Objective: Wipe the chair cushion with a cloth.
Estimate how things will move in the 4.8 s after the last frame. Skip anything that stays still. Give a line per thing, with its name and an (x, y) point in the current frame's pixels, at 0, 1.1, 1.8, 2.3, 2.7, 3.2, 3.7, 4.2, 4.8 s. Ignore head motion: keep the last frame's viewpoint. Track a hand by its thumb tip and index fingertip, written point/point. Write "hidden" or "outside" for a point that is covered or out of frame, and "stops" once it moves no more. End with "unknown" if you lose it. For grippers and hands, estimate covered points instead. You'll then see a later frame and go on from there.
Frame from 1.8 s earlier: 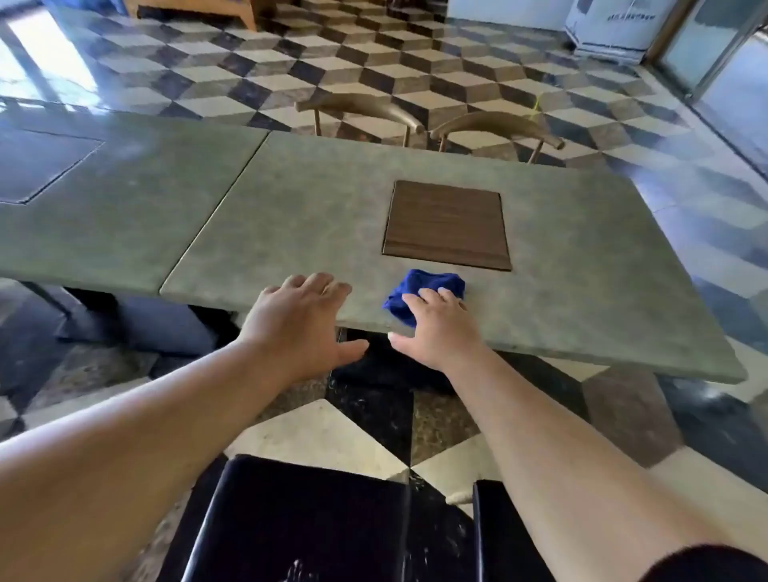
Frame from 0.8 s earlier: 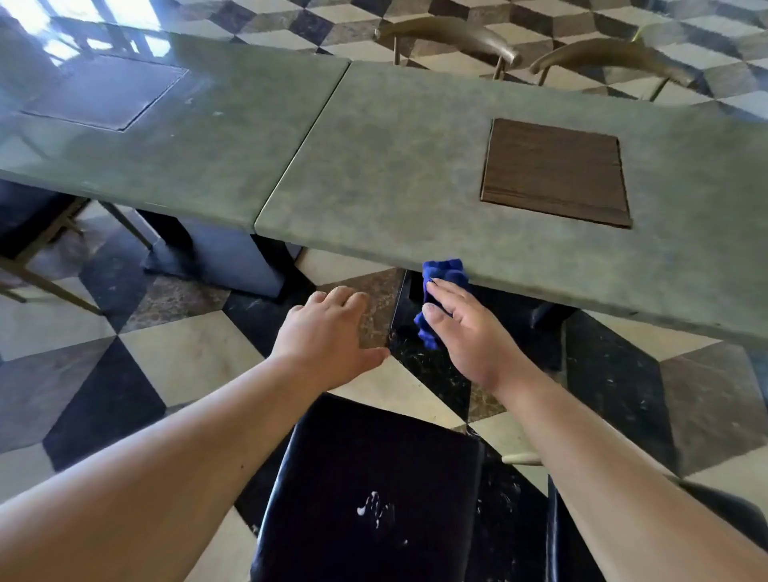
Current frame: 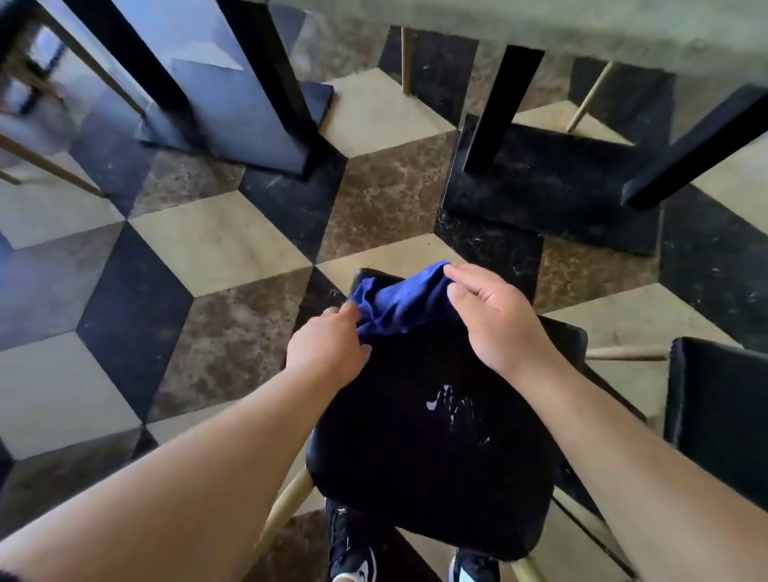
blue cloth: (404, 302) (484, 329) (376, 328) (529, 355) (378, 337) (511, 366) (423, 379) (504, 382) (423, 454)
left hand: (369, 344)/(353, 316) (399, 441)/(354, 346) (378, 409)/(356, 347) (399, 441)/(353, 345) (378, 414)/(346, 355) (401, 444)/(356, 346) stops
right hand: (453, 288)/(442, 267) (474, 334)/(477, 321) (350, 342)/(356, 326) (529, 354)/(532, 347) (357, 345)/(360, 333) (508, 368)/(511, 360) (413, 379)/(414, 370) (497, 384)/(500, 374) (414, 477)/(406, 459)

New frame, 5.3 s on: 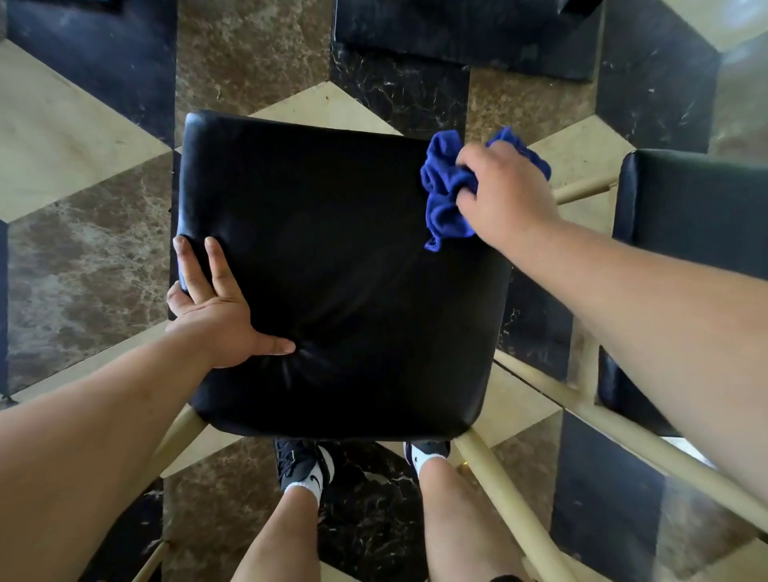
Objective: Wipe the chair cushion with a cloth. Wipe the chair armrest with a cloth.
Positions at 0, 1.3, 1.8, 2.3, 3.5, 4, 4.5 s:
blue cloth: (470, 180) (359, 368) (226, 215) (357, 280) (104, 451) hidden outside
left hand: (303, 359)/(208, 234) (304, 340)/(196, 234) (48, 200)/(151, 228) (252, 291)/(174, 278) (119, 460)/(144, 444) outside outside
right hand: (468, 189)/(467, 174) (371, 403)/(350, 388) (219, 215)/(210, 206) (353, 295)/(348, 284) (100, 452)/(94, 468) unknown

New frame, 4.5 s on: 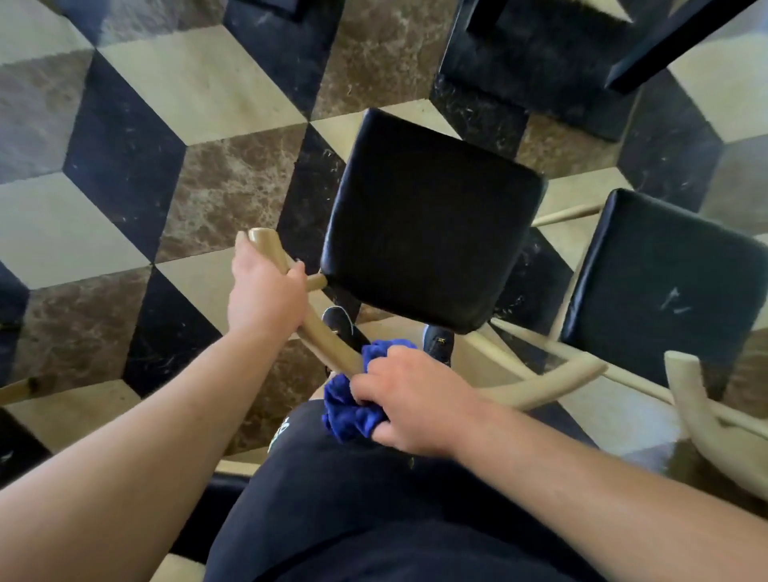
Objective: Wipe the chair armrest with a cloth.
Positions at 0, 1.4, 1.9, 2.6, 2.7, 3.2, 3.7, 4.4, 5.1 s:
blue cloth: (364, 390) (509, 356) (597, 384) (730, 396) (744, 425) outside outside (601, 353) outside
left hand: (296, 263)/(240, 238) (497, 439)/(456, 402) (527, 412)/(501, 399) (725, 420)/(712, 338) (762, 445)/(731, 357) (721, 421)/(689, 367) (708, 353)/(671, 336) (688, 334)/(701, 334) (745, 427)/(688, 416)
right hand: (371, 417)/(370, 405) (500, 357)/(510, 362) (603, 402)/(616, 404) (715, 426)/(722, 405) (743, 450)/(747, 429) outside outside (604, 353)/(594, 349) outside

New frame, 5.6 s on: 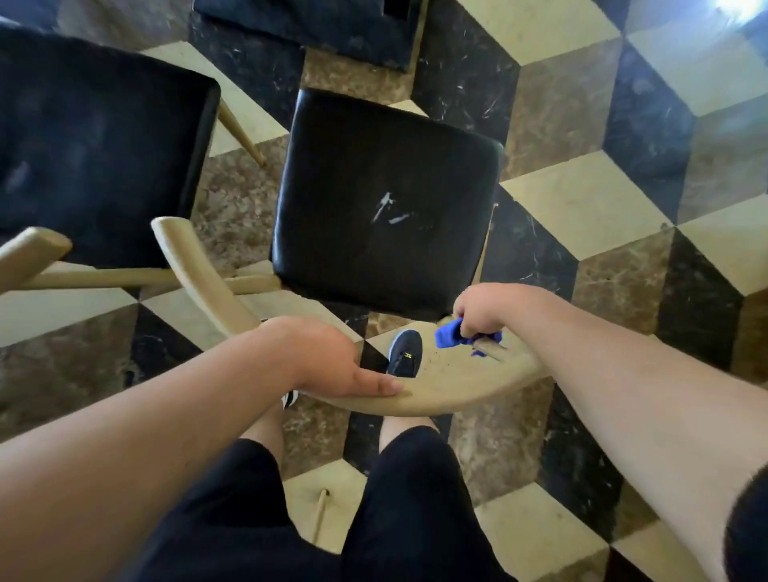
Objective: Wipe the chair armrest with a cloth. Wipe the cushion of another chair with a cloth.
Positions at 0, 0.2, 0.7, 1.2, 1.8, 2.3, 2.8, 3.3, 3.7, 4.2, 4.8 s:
blue cloth: (463, 335) (437, 318) (485, 351) (485, 237) (447, 158) (316, 114) (423, 128) (346, 144) (466, 155) (346, 166) (375, 201)
left hand: (411, 386)/(335, 387) (407, 383)/(337, 384) (396, 372)/(337, 367) (334, 250)/(313, 216) (340, 267)/(312, 180) (334, 267)/(308, 186) (344, 269)/(307, 179) (343, 268)/(311, 180) stops
right hand: (473, 331)/(472, 338) (453, 321)/(456, 327) (486, 349)/(498, 355) (501, 237)/(498, 245) (442, 167)/(448, 162) (315, 127)/(310, 119) (414, 141)/(419, 136) (344, 158)/(341, 151) (457, 168)/(462, 165) (344, 178)/(340, 172) (368, 218)/(369, 211)

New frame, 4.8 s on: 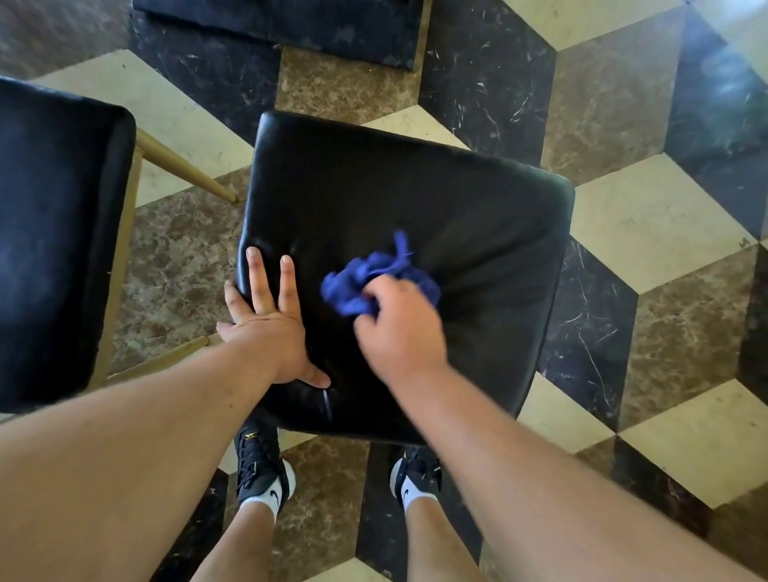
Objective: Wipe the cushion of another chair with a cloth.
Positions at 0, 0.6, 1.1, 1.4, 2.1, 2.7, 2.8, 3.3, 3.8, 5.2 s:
blue cloth: (378, 282) (444, 237) (470, 236) (471, 303) (508, 295) (458, 171) (416, 166) (280, 360) (474, 191) (448, 182)
left hand: (337, 394)/(278, 253) (339, 394)/(281, 252) (342, 396)/(285, 253) (341, 399)/(284, 254) (341, 396)/(284, 253) (345, 322)/(281, 252) (326, 306)/(287, 250) (203, 216)/(234, 228) (361, 372)/(263, 260) (354, 377)/(261, 260)
right hand: (370, 311)/(370, 298) (439, 269)/(437, 261) (482, 262)/(472, 252) (482, 346)/(476, 334) (511, 336)/(507, 325) (447, 187)/(450, 174) (403, 186)/(403, 172) (278, 397)/(270, 389) (468, 217)/(468, 207) (441, 208)/(441, 195)

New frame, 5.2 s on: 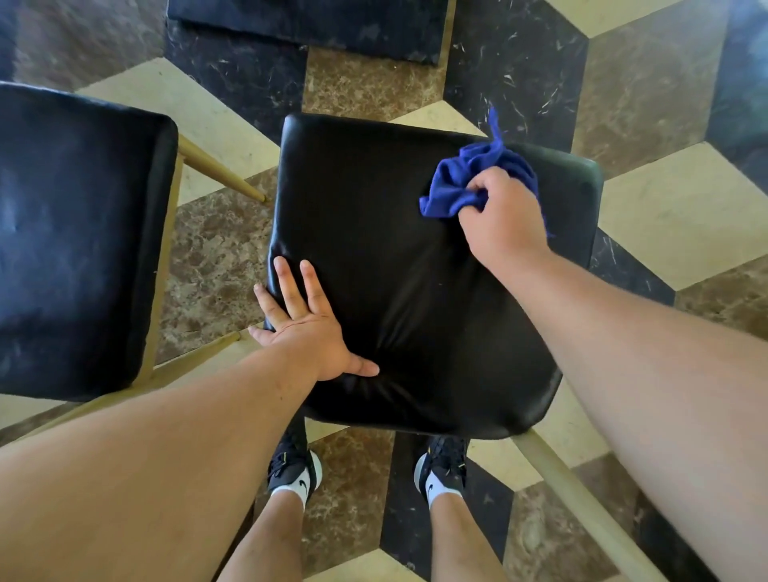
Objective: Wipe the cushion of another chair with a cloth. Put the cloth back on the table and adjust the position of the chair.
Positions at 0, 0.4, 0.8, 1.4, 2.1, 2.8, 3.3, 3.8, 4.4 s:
blue cloth: (478, 180) (409, 326) (412, 298) (433, 321) (359, 366) (380, 301) (388, 321) (373, 388) hidden
left hand: (384, 373)/(295, 259) (388, 373)/(295, 259) (388, 351)/(342, 284) (350, 239)/(338, 236) outside outside unknown
right hand: (471, 206)/(470, 193) (394, 362)/(390, 355) (446, 317)/(433, 309) (528, 220)/(463, 240) (588, 410)/(572, 288) outside outside/(749, 254) (754, 224)/(692, 279) unknown

